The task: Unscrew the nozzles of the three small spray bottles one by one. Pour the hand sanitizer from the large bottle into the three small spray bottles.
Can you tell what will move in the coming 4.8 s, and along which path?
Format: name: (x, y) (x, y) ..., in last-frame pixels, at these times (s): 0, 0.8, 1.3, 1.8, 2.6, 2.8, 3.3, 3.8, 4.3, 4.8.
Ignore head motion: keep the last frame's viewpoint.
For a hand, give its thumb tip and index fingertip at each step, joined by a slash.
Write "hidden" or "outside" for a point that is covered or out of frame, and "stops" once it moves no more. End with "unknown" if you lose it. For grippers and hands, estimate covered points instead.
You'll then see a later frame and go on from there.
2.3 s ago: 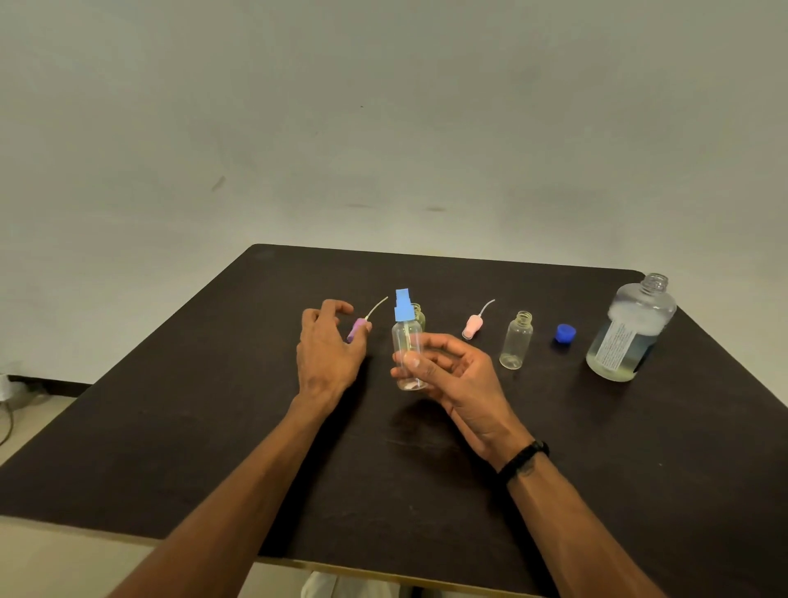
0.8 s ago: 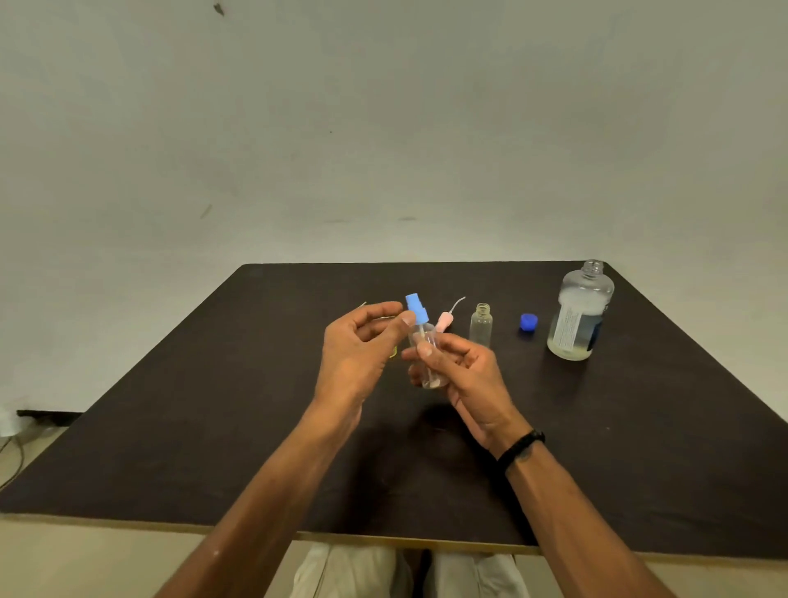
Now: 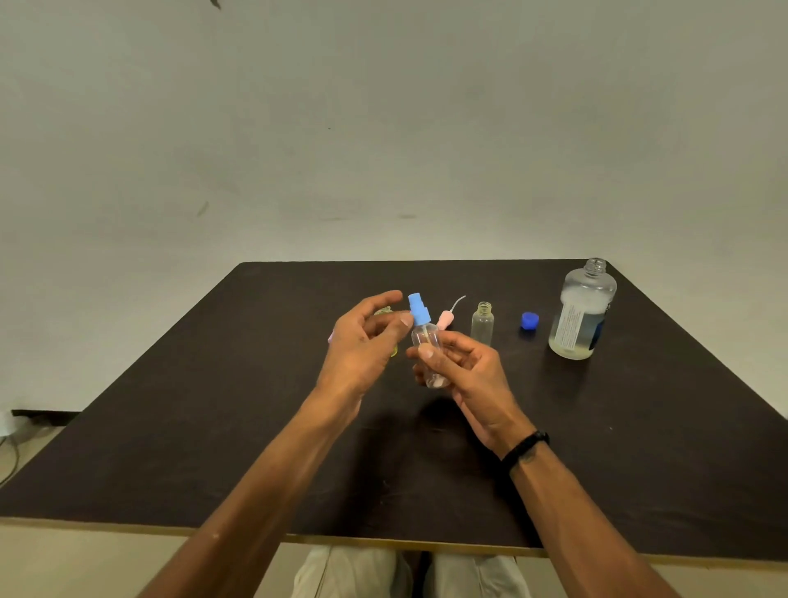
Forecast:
blue spray nozzle: (419, 309) (397, 303) (351, 301) (292, 326) (317, 324) (319, 322) (313, 326) stops
small clear bottle: (430, 355) (427, 351) (427, 349) (420, 353) (411, 361) (410, 361) (409, 361) (407, 361) (409, 363) (422, 354)
left hand: (408, 313)/(399, 289) (416, 301)/(401, 294) (367, 295)/(355, 283) (301, 319)/(285, 330) (324, 313)/(302, 308) (313, 307)/(299, 310) (294, 310)/(290, 314) (286, 309)/(286, 316) (330, 340)/(325, 371) (434, 367)/(413, 351)
right hand: (424, 352)/(421, 334) (411, 360)/(424, 333) (410, 365)/(423, 338) (411, 359)/(421, 336) (401, 373)/(416, 343) (399, 373)/(416, 336) (398, 372)/(418, 333) (396, 373)/(422, 326) (466, 332)/(486, 319) (459, 333)/(512, 302)

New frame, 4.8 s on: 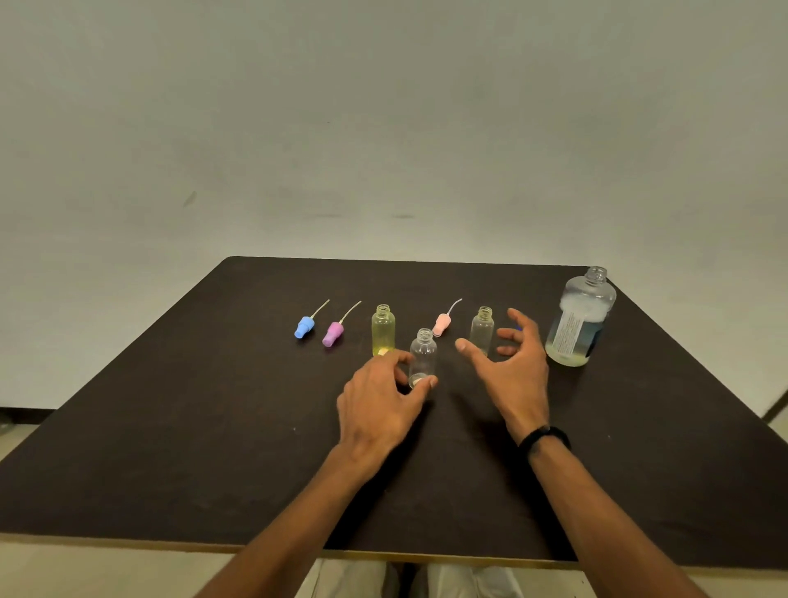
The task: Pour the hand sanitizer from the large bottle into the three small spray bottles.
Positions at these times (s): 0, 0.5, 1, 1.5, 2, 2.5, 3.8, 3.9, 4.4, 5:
small clear bottle: (422, 359) (436, 336) stops
small pale tinted bottle: (480, 333) (485, 339) (515, 353) (531, 311) (534, 315) (535, 317) (536, 323) stops
large hand sanitizer bottle: (580, 318) (580, 318) (580, 318) (582, 315) (593, 305) (589, 310) stops
left hand: (435, 373)/(413, 355) (445, 350)/(420, 338) (526, 352)/(510, 336) (547, 305)/(528, 297) (545, 314)/(530, 295) (545, 321)/(536, 300) (546, 329)/(532, 305) (546, 329)/(532, 305) (547, 330)/(535, 307) (546, 331)/(537, 311)
right hand: (460, 338)/(513, 308) (471, 345)/(515, 311) (506, 371)/(539, 317) (552, 321)/(618, 294) (565, 317)/(607, 285) (568, 330)/(604, 287) (575, 340)/(597, 286) stops

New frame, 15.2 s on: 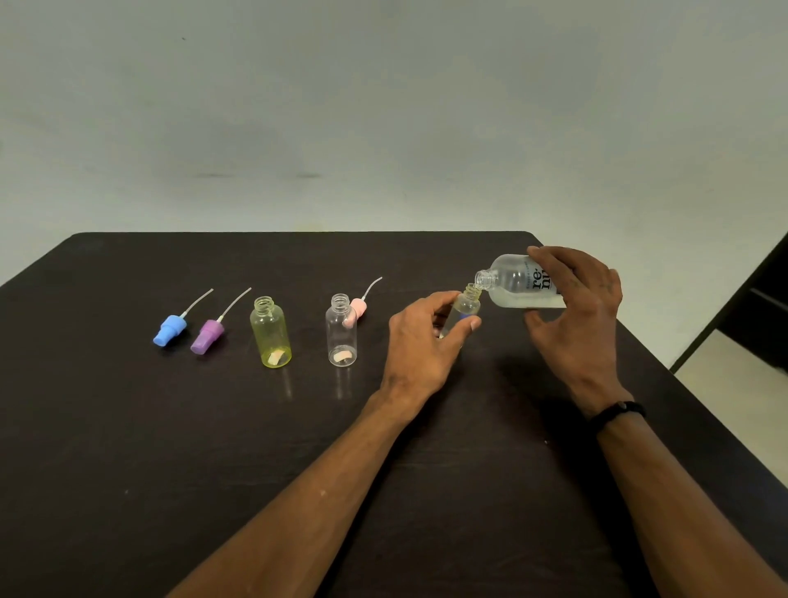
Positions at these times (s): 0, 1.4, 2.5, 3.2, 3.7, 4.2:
left hand: (476, 318)/(467, 293) (477, 318)/(466, 290) (477, 318)/(464, 289) (476, 314)/(462, 289) (474, 308)/(461, 284) (467, 299)/(454, 276)
right hand: (529, 310)/(537, 251) (528, 309)/(537, 251) (529, 310)/(537, 251) (526, 310)/(536, 250) (512, 313)/(531, 254) (507, 312)/(533, 256)

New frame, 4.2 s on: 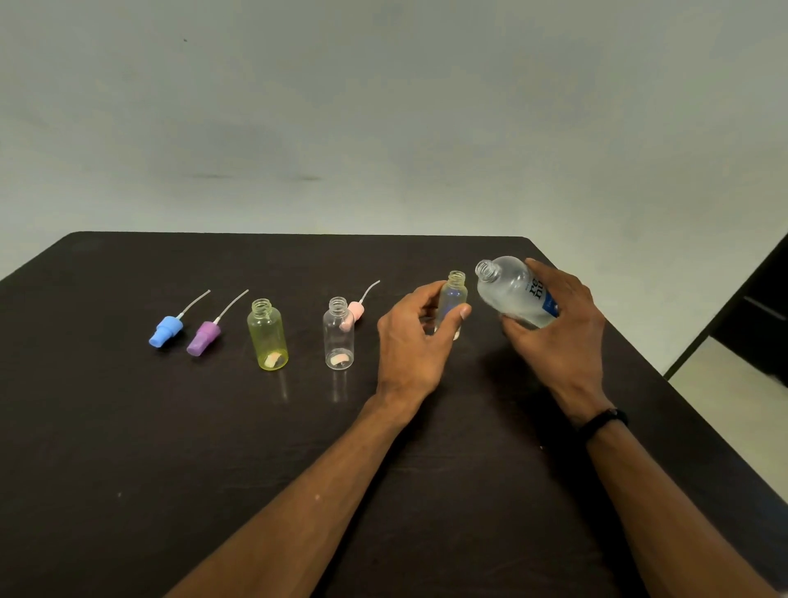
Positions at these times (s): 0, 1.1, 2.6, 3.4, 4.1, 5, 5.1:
small clear bottle: (339, 334) (339, 334) (358, 326) (440, 336) stops
small pale tinted bottle: (451, 303) (428, 310) stops
large hand sanitizer bottle: (520, 295) (518, 299) (506, 312) (509, 306) stops
left hand: (465, 305)/(452, 282) (446, 315)/(406, 286) (371, 324)/(338, 305) (451, 348)/(428, 314) stops
right hand: (504, 318)/(531, 263) (491, 304)/(525, 276) (477, 322)/(519, 283) (493, 335)/(522, 274) (500, 337)/(517, 272) stops

